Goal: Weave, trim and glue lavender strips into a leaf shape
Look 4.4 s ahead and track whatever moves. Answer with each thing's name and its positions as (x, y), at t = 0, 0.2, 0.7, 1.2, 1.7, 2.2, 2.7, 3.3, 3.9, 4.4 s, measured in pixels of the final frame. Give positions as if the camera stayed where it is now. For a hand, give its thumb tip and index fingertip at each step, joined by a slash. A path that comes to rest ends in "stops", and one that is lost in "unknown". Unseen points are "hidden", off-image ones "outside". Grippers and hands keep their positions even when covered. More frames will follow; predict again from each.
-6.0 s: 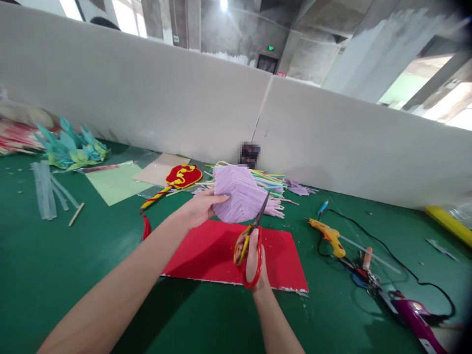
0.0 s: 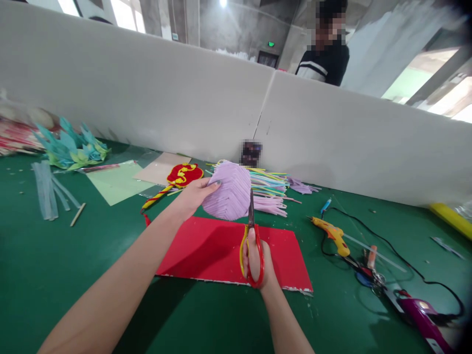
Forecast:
lavender woven leaf: (229, 191) (228, 191) (235, 198) (234, 194) (238, 203) (242, 215) (240, 217) (241, 218) (241, 210) (241, 213)
red and yellow scissors: (251, 232) (253, 230) (268, 229) (268, 226) (276, 229) stops
left hand: (223, 185)/(226, 182) (223, 184)/(225, 181) (223, 180)/(234, 187) (226, 193)/(230, 186) (229, 196)/(236, 192) (236, 209)/(241, 203) (238, 213)/(242, 206) (241, 213)/(243, 208) (240, 206)/(240, 202) (240, 208)/(243, 202)
right hand: (246, 231)/(244, 253) (247, 230)/(247, 250) (263, 224)/(257, 240) (258, 225)/(257, 238) (262, 224)/(260, 227) (261, 225)/(265, 230) (259, 225)/(262, 230) (260, 224)/(264, 230) (268, 221)/(264, 226) (262, 224)/(263, 230)

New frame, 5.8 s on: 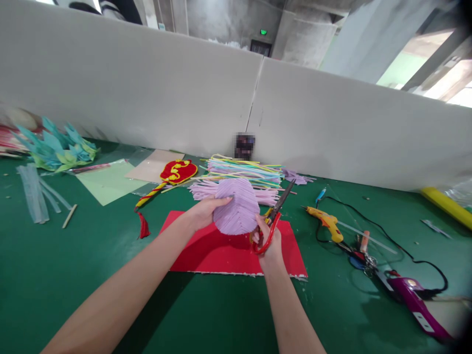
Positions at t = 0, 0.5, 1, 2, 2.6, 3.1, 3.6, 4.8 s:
left hand: (233, 200)/(237, 196) (235, 201)/(238, 196) (234, 203)/(238, 197) (235, 203)/(238, 197) (237, 204)/(238, 200) (237, 206)/(239, 202) (237, 205)/(239, 201) (239, 208)/(242, 204)

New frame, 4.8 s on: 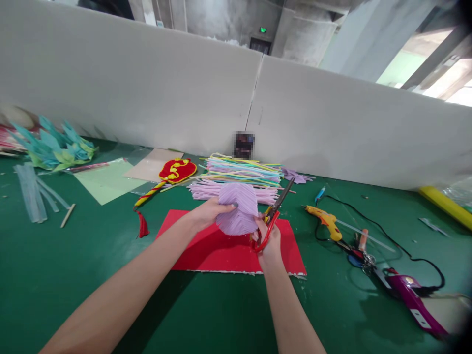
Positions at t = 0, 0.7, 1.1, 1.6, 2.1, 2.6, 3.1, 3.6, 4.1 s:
lavender woven leaf: (237, 209) (235, 213) (234, 223) (235, 230) (235, 230) (235, 229) (236, 230) (236, 228) (235, 221)
left hand: (238, 207)/(241, 203) (239, 204)/(239, 202) (239, 206)/(241, 206) (243, 213)/(245, 213) (243, 214)/(245, 213) (244, 215)/(246, 214) (244, 215)/(245, 213) (244, 213)/(245, 211) (237, 197)/(237, 202)

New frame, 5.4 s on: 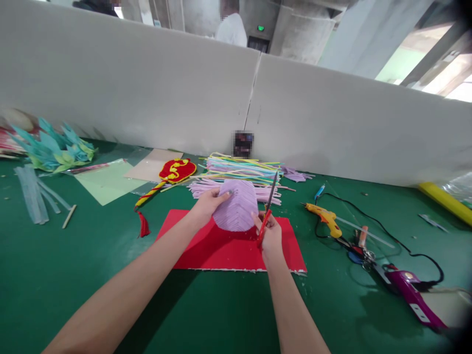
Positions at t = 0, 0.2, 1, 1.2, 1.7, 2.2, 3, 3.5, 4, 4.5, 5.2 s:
lavender woven leaf: (236, 206) (236, 207) (236, 214) (237, 214) (239, 215) (241, 214) (237, 207) (238, 202) (237, 211) stops
left hand: (234, 192)/(235, 193) (220, 180)/(237, 194) (237, 206)/(239, 203) (238, 208)/(241, 205) (245, 213)/(243, 208) (246, 211)/(244, 209) (223, 183)/(232, 187) (229, 196)/(233, 193) (235, 205)/(237, 200) (240, 207)/(241, 202) (241, 207)/(241, 203)

